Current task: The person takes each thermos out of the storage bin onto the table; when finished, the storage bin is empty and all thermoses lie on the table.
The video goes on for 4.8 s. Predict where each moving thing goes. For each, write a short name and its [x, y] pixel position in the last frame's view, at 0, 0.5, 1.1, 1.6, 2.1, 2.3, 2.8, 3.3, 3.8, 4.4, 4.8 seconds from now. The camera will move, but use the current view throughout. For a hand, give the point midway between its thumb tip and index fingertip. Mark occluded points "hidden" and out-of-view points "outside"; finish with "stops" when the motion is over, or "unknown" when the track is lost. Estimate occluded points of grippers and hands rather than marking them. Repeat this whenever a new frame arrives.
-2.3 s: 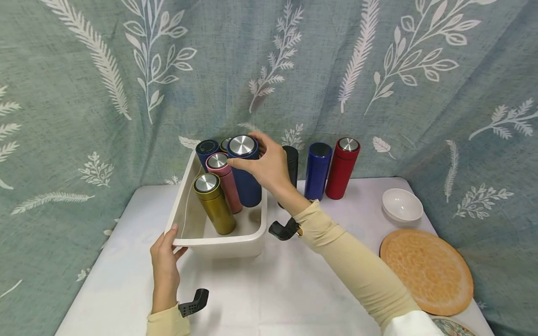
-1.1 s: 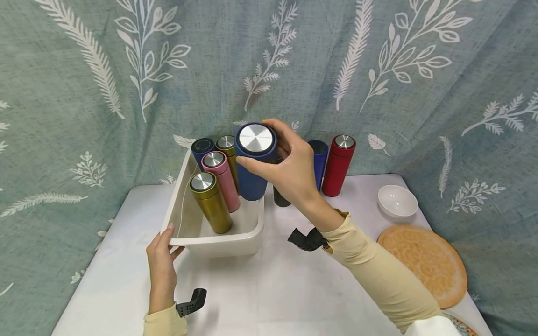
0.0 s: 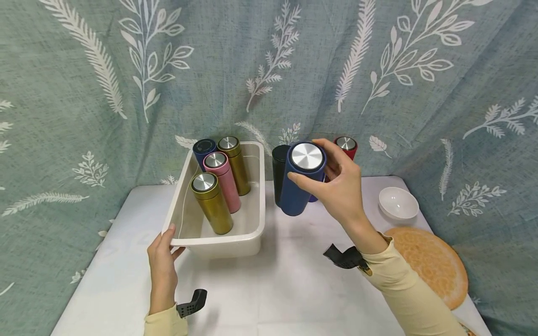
navy thermos with silver lid: [300, 180] [325, 188] [353, 190] [350, 193] [356, 185] [356, 183] [357, 178] stops
right hand: [291, 159] [319, 166] [345, 169] [355, 171] [363, 162] [365, 159] [364, 152] stops

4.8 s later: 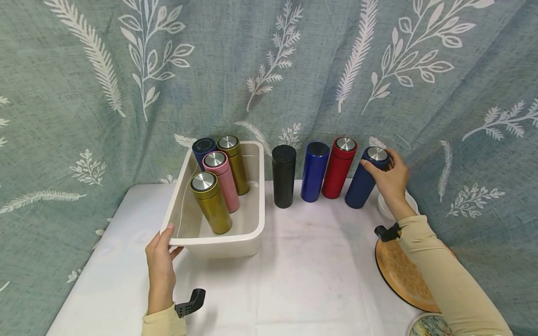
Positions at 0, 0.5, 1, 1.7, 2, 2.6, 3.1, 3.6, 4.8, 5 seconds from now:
right hand: [364, 153] [364, 154] [366, 153] [372, 139] [370, 136] [353, 128] [331, 128] [303, 130] [262, 140] [256, 141]

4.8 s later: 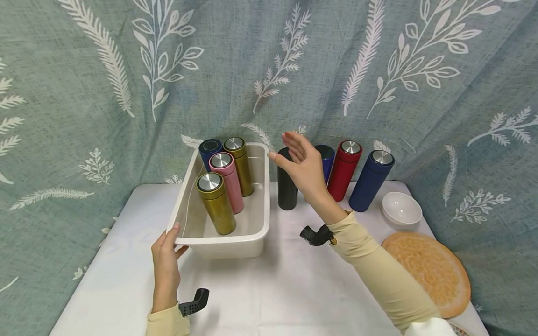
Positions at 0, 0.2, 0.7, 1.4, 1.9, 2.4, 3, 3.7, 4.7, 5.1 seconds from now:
right hand: [269, 142] [263, 142] [250, 146] [227, 150] [211, 156] [201, 169] [195, 179] [196, 185] stops

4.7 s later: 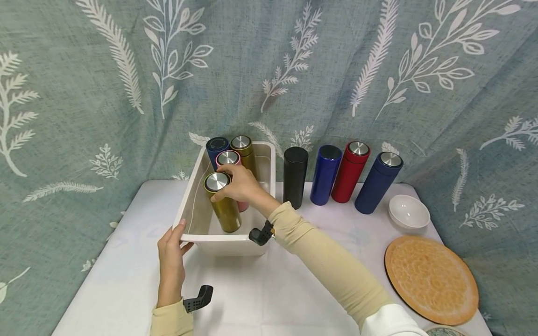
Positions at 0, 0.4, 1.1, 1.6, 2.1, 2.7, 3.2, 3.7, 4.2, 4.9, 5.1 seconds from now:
gold thermos with silver lid: [224, 203] [226, 204] [227, 200] [227, 193] [236, 188] [251, 181] [266, 175] [288, 168] [310, 171] [332, 188] [340, 194]
right hand: [205, 184] [206, 185] [208, 176] [208, 171] [220, 163] [238, 151] [256, 145] [284, 139] [309, 143] [330, 162] [336, 169]

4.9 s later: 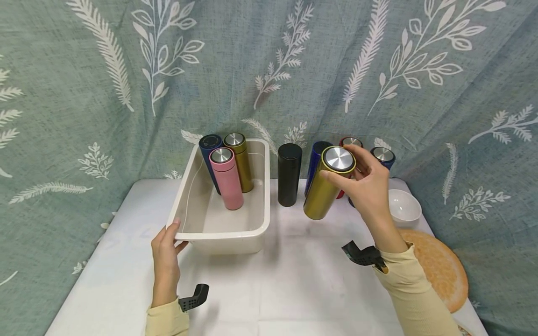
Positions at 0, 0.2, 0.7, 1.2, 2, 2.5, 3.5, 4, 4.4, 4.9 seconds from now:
gold thermos with silver lid: [326, 184] [334, 190] [343, 196] [347, 191] stops
right hand: [324, 158] [330, 165] [338, 173] [342, 168] [343, 164] [343, 165] [343, 165] [344, 166] [343, 165] [341, 159]

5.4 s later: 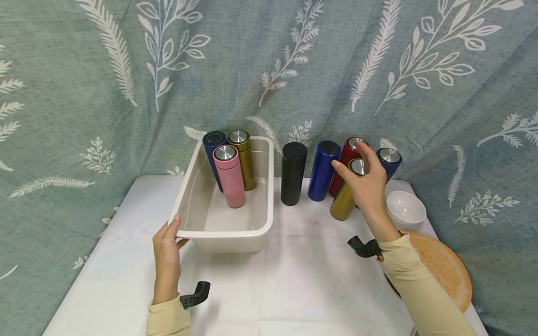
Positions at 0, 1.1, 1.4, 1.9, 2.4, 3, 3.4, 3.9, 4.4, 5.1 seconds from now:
right hand: [334, 151] [284, 147] [274, 147] [255, 144] [241, 141] [227, 146] [222, 151] [218, 154] [215, 156] [214, 160]

